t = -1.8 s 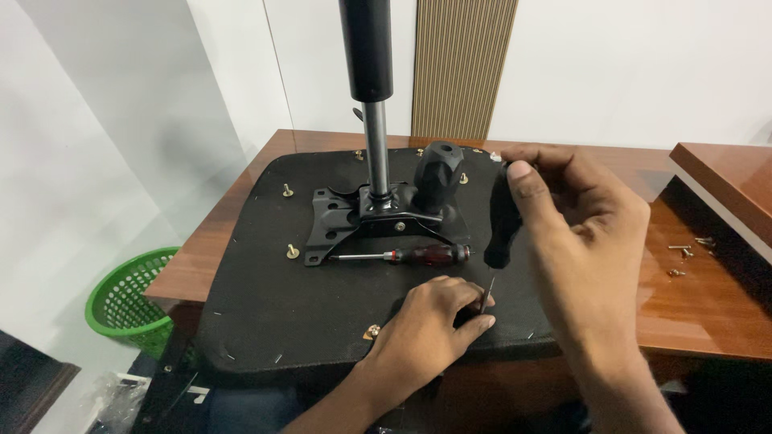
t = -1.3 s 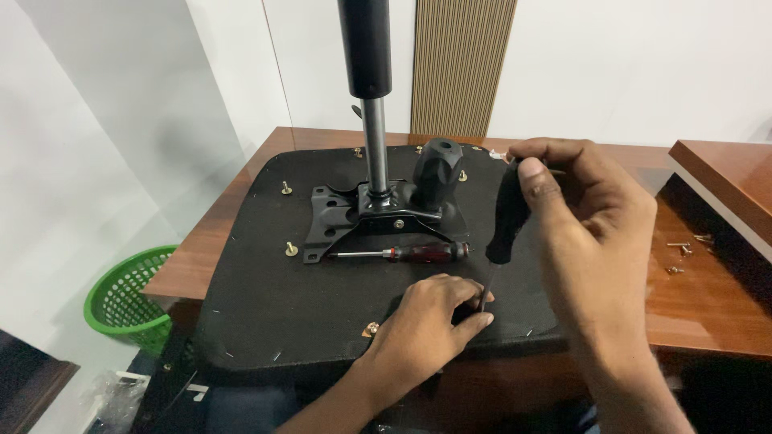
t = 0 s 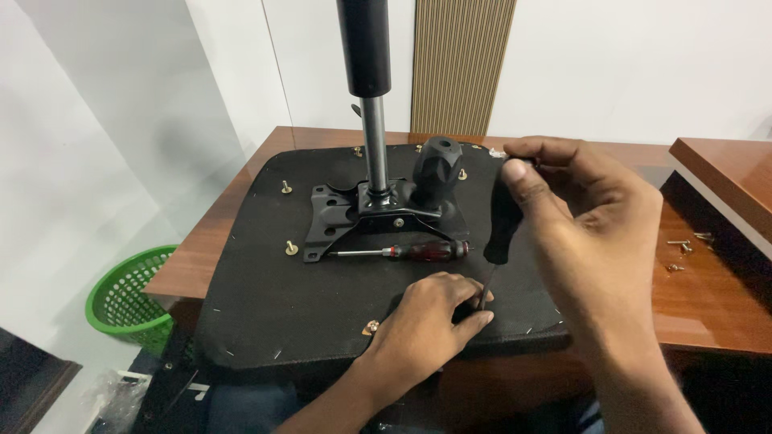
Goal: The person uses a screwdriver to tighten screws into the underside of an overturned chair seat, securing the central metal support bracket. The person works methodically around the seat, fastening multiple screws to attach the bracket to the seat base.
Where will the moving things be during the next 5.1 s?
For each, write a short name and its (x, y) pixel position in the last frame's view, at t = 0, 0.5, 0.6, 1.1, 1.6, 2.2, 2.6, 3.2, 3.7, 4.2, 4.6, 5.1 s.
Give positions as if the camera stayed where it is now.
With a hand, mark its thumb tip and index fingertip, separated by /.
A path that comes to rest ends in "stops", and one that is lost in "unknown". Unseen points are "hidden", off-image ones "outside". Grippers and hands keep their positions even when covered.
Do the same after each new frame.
left hand: (489, 322)/(480, 305) (491, 321)/(481, 303) (490, 320)/(481, 303) (489, 320)/(481, 301) (490, 319)/(480, 303) (490, 318)/(483, 303) (492, 317)/(485, 299) (489, 317)/(485, 297) (491, 311)/(474, 312) (499, 304)/(478, 313) (499, 308)/(479, 321) (495, 308)/(477, 308)
right hand: (519, 171)/(516, 156) (526, 170)/(514, 157) (530, 165)/(514, 158) (527, 167)/(509, 157) (533, 164)/(510, 155) (505, 172)/(507, 165) (520, 169)/(509, 157) (507, 180)/(512, 166) (519, 176)/(515, 157) (504, 182)/(503, 170) (525, 178)/(533, 155) (506, 181)/(509, 162)

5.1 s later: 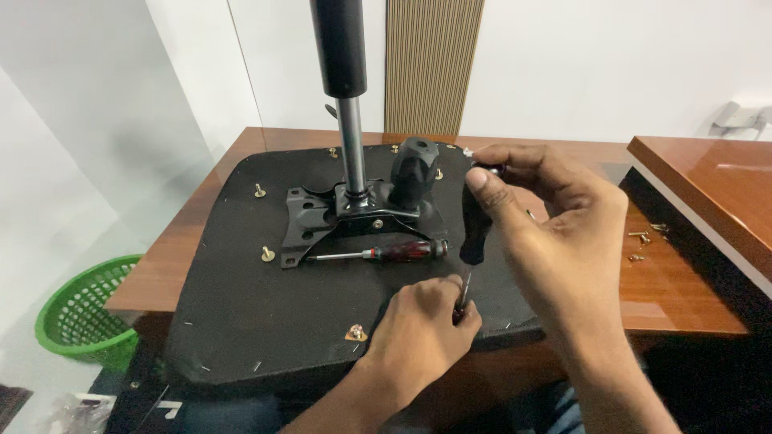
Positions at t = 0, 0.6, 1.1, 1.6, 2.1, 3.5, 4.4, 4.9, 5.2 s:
left hand: (472, 306)/(454, 307) (471, 316)/(451, 320) (471, 315)/(450, 319) (472, 312)/(455, 314) (471, 310)/(452, 313) (470, 316)/(462, 306) (469, 313)/(462, 307) (458, 328)/(464, 301) (456, 328)/(463, 305)
right hand: (481, 182)/(483, 164) (503, 172)/(497, 154) (500, 175)/(489, 164) (507, 176)/(498, 170) (499, 176)/(492, 166) (506, 170)/(500, 151) (501, 173)/(499, 152) (507, 174)/(496, 153) (503, 179)/(504, 167)

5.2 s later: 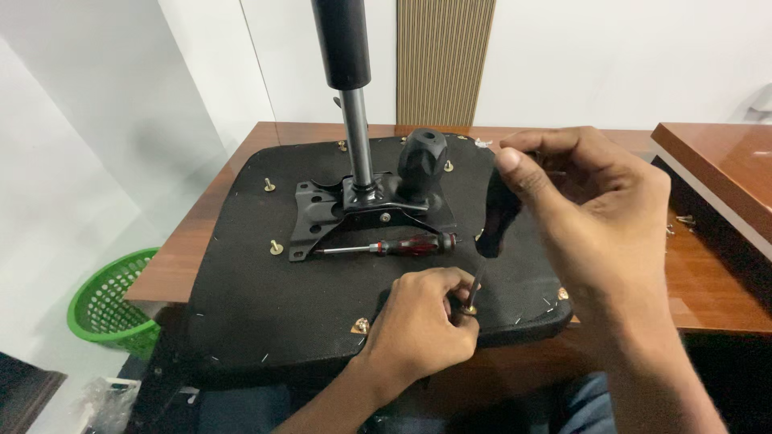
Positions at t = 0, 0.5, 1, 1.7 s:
left hand: (466, 322)/(473, 298) (467, 319)/(471, 297) (469, 324)/(470, 300) (478, 312)/(459, 307)
right hand: (514, 169)/(515, 156) (508, 166)/(506, 145) (512, 165)/(505, 141) (490, 170)/(494, 144)

